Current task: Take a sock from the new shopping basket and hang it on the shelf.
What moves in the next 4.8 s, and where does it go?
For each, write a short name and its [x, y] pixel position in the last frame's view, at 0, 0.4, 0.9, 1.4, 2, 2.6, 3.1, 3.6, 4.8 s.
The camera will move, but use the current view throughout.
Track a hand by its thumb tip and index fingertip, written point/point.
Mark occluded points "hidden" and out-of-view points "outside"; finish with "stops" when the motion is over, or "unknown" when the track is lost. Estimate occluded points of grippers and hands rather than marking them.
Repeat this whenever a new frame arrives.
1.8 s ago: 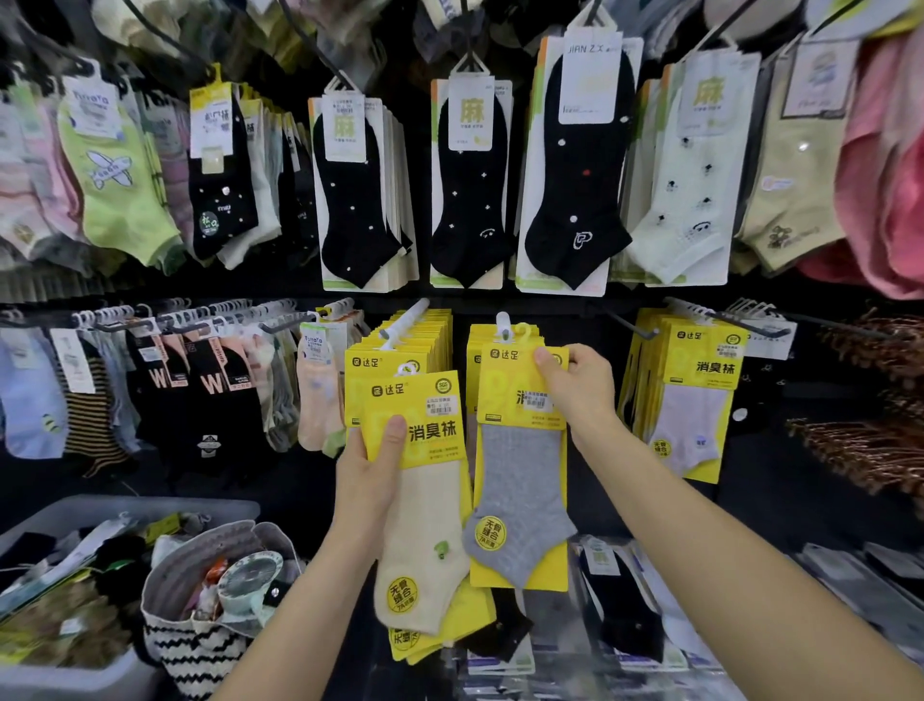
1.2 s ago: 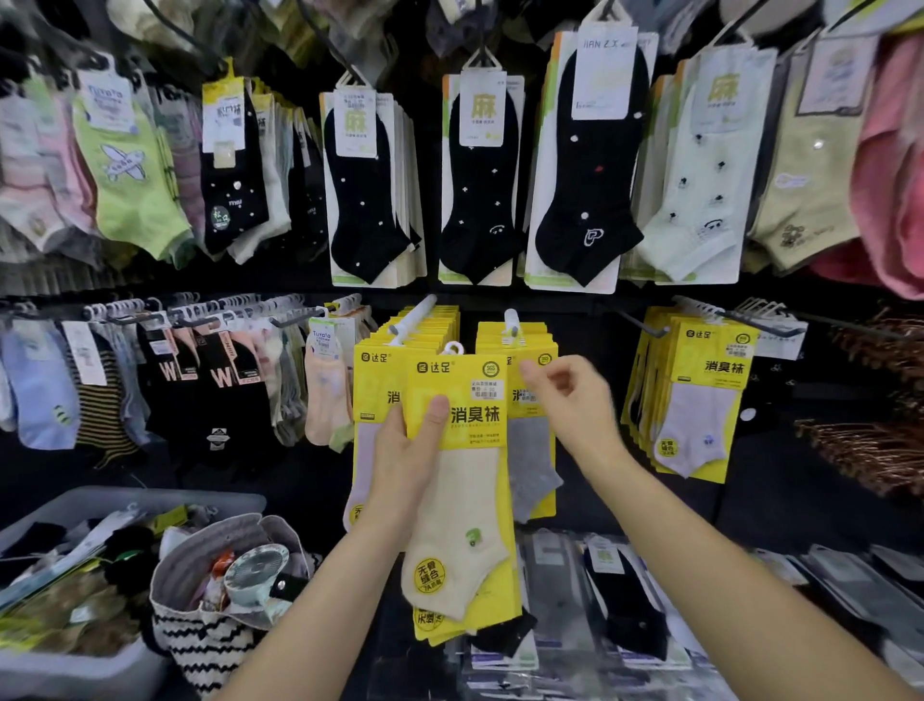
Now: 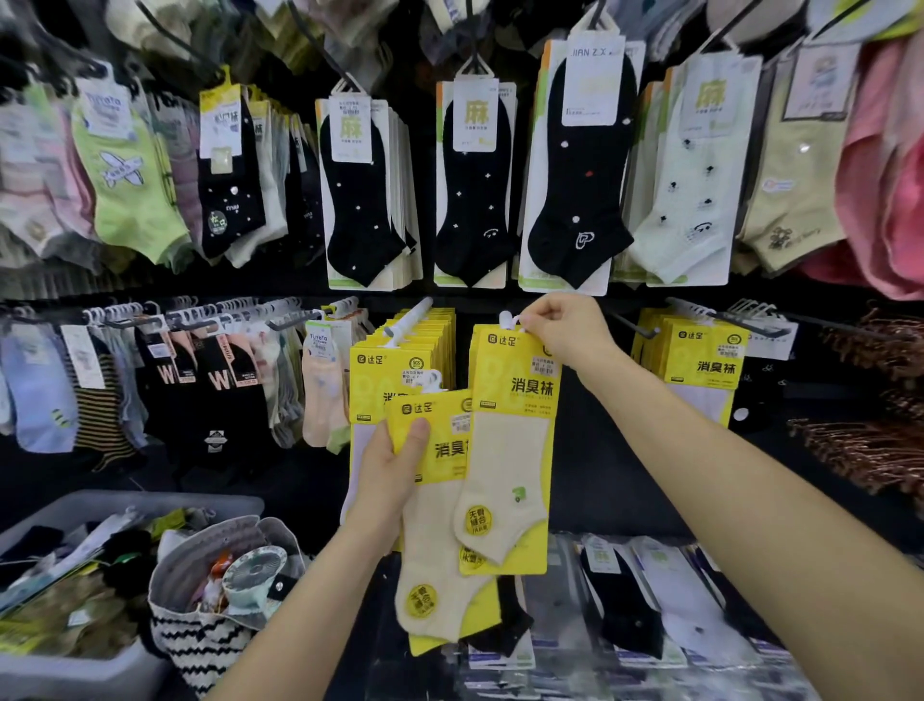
cream socks on yellow card: [436, 520] [410, 513] [490, 504] [514, 486] [498, 440] hidden hidden hidden hidden
light grey socks with red emblem on yellow card: hidden hidden hidden [450, 516] [399, 521] [491, 505] [509, 442] [524, 454] hidden
white butterfly socks on yellow card: hidden hidden hidden hidden hidden hidden [400, 521] [455, 514] [510, 442]
left hand: [424, 416]/[427, 405] [391, 410]/[398, 391] [478, 402]/[474, 394] [430, 395]/[446, 398] [366, 403]/[393, 395] [449, 389]/[468, 401] [358, 409]/[385, 404] [432, 401]/[449, 416] [480, 388]/[465, 367]
right hand: [522, 317]/[520, 322] [521, 321]/[520, 316] [492, 371]/[496, 373] [530, 364]/[532, 359] [512, 349]/[511, 350] [504, 355]/[507, 367] [514, 324]/[513, 338] [481, 358]/[484, 369] [514, 321]/[510, 326]

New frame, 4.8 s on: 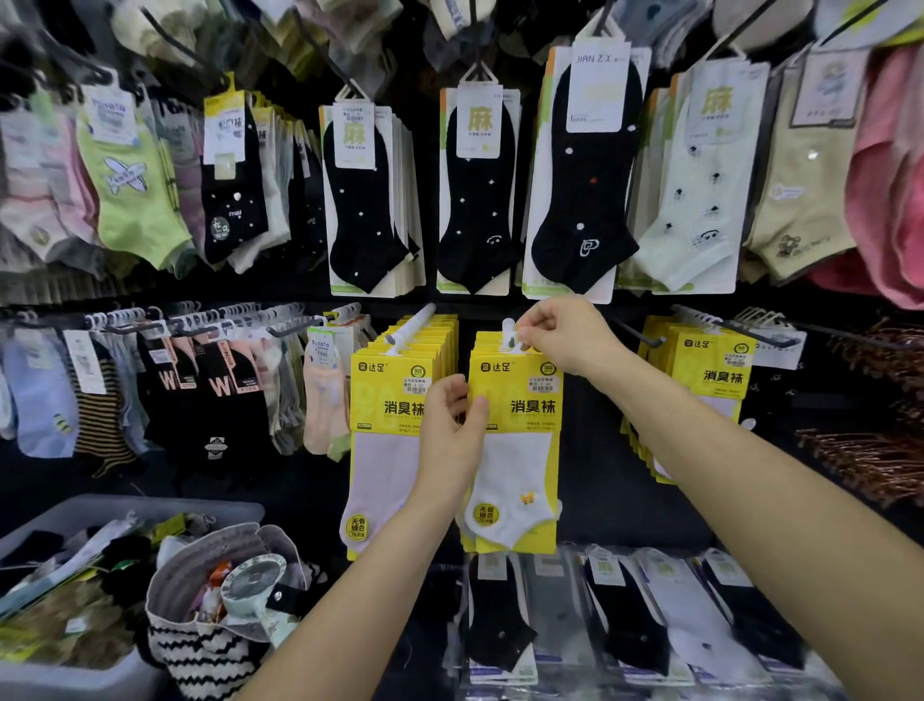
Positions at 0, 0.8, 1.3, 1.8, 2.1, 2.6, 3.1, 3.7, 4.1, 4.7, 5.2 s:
left hand: [482, 397]/[468, 375] [503, 372]/[508, 360] [459, 338]/[475, 337] [458, 340]/[485, 347] [492, 418]/[496, 392] [468, 490]/[457, 452] [382, 490]/[378, 452] outside outside outside outside
right hand: [518, 330]/[513, 334] [518, 381]/[519, 362] [561, 345]/[536, 350] [566, 346]/[538, 354] [513, 442]/[532, 396] [519, 481]/[523, 445] [394, 500]/[422, 453] outside outside outside outside

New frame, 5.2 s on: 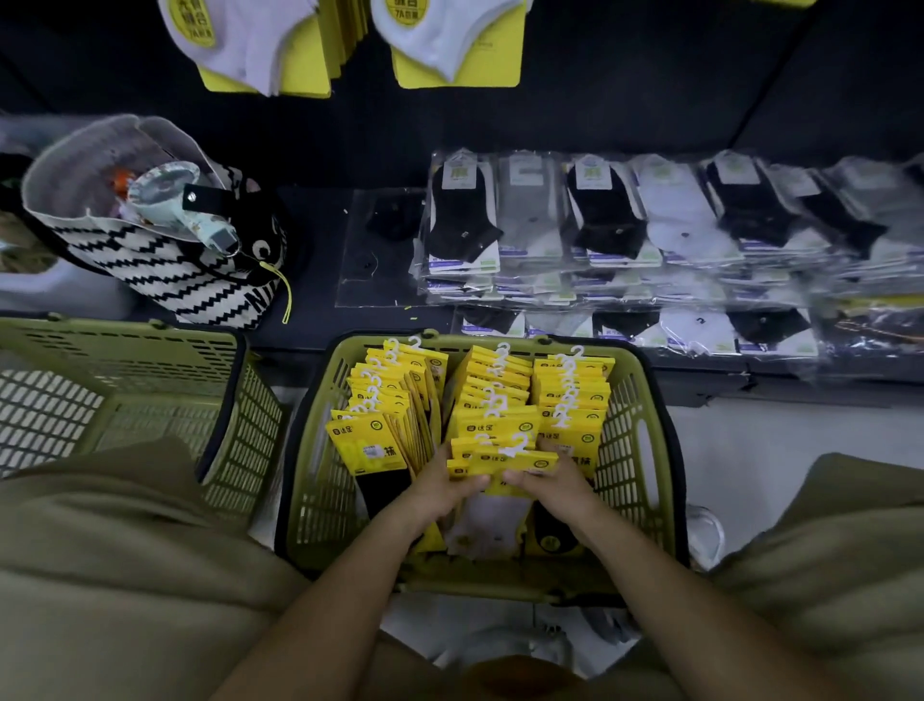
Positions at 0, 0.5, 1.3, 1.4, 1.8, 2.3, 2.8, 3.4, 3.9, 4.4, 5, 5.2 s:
lilac socks on yellow card: [491, 506] [505, 417] [545, 59] outside outside outside outside hidden hidden hidden hidden hidden
pale pink socks on yellow card: hidden hidden [405, 94] [368, 2] outside outside outside outside outside outside outside outside
left hand: [492, 476]/[475, 444] [478, 348]/[474, 322] outside outside outside outside outside outside outside outside outside outside
right hand: [502, 476]/[516, 445] [519, 332]/[533, 312] outside outside outside outside outside outside outside outside outside outside

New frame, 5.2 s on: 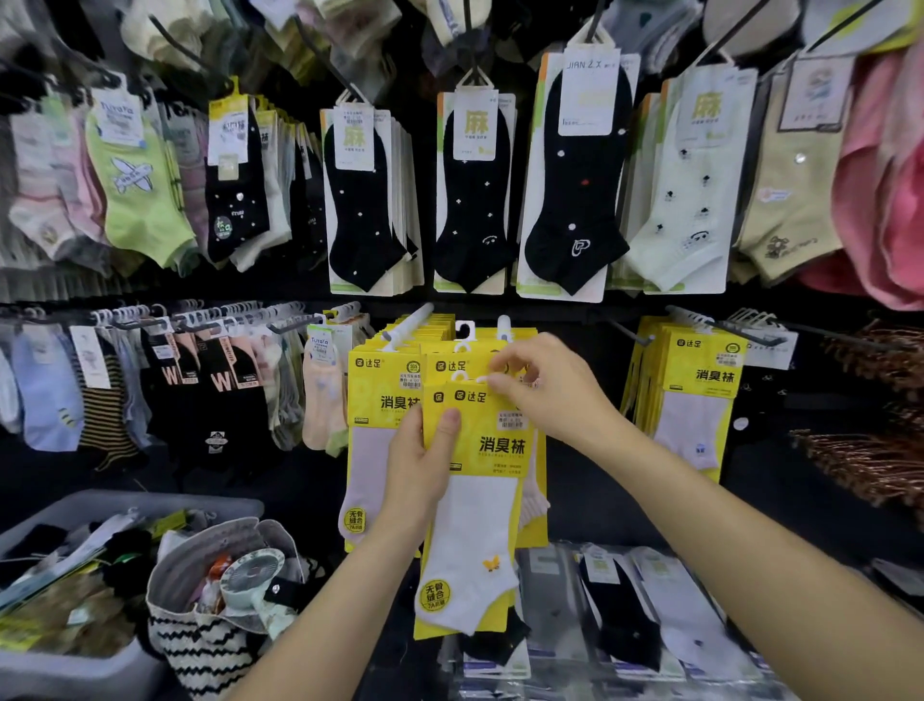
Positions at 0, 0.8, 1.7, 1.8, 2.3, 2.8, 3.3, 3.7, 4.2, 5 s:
white butterfly socks on yellow card: [475, 509] [477, 451] [493, 440] [514, 462] [514, 462] hidden hidden hidden hidden hidden
light grey socks with red emblem on yellow card: hidden [398, 530] [437, 498] [450, 499] [475, 511] [486, 510] [497, 455] [502, 451] hidden hidden
cream socks on yellow card: hidden hidden hidden hidden hidden hidden [396, 496] [417, 494] [469, 495] [501, 451]
left hand: [450, 405]/[457, 401] [352, 434]/[371, 436] [406, 400]/[420, 404] [422, 400]/[434, 402] [436, 408]/[439, 398] [445, 412]/[447, 405] [370, 423]/[374, 409] [407, 417]/[407, 398] [459, 435]/[451, 422] [386, 444]/[389, 439]
right hand: [484, 377]/[490, 368] [507, 328]/[504, 331] [504, 329]/[513, 324] [484, 328]/[505, 329] [478, 392]/[506, 369] [499, 370]/[500, 378] [511, 330]/[510, 347] [491, 331]/[501, 337] [489, 376]/[495, 383] [511, 336]/[516, 348]

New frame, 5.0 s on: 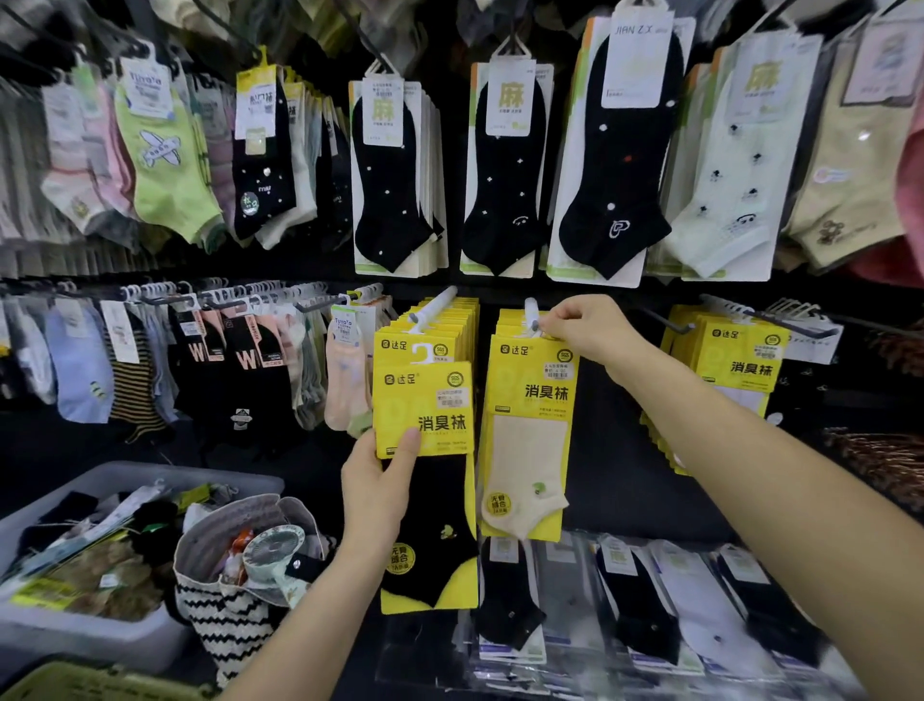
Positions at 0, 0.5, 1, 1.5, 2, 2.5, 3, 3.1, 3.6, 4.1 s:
black socks on yellow card: [429, 489] [509, 483] [523, 449] [520, 440] [525, 423] [521, 428] [519, 429] [517, 430] [516, 479] [516, 479]
left hand: [412, 427]/[415, 422] [501, 418]/[495, 410] [499, 401]/[484, 382] [514, 342]/[479, 324] [514, 330]/[508, 321] [513, 327]/[520, 333] [501, 374]/[529, 386] [494, 393]/[507, 395] outside outside
right hand: [541, 321]/[545, 334] [538, 332]/[539, 346] [538, 318]/[544, 330] [547, 362]/[553, 339] [544, 357]/[546, 329] [520, 375]/[542, 331] [512, 430]/[532, 387] [518, 449]/[538, 404] outside outside

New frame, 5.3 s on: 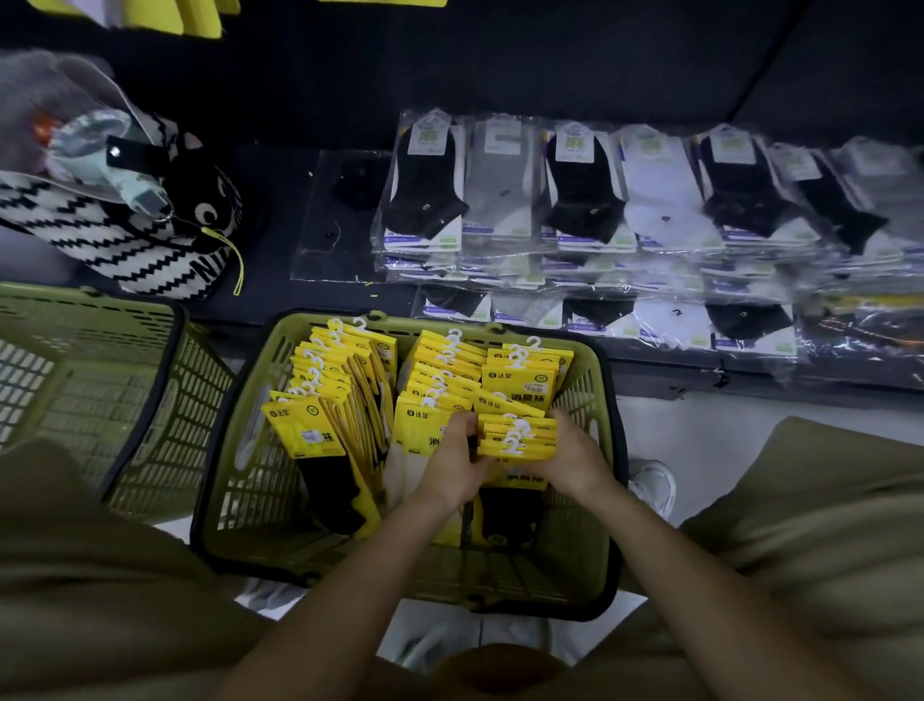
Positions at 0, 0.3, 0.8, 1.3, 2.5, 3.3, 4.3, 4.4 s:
black socks on yellow card: [511, 494] [513, 492] [512, 482] [454, 328] outside hidden hidden hidden
bunch of yellow sock packs: [515, 441] [522, 456] [511, 477] [437, 312] outside outside outside outside
left hand: [493, 457]/[478, 417] [497, 453]/[487, 424] [499, 405]/[479, 367] [464, 166]/[432, 126] unknown
right hand: [505, 469]/[534, 417] [511, 468]/[551, 419] [513, 399]/[536, 357] [510, 146]/[578, 165] outside unknown

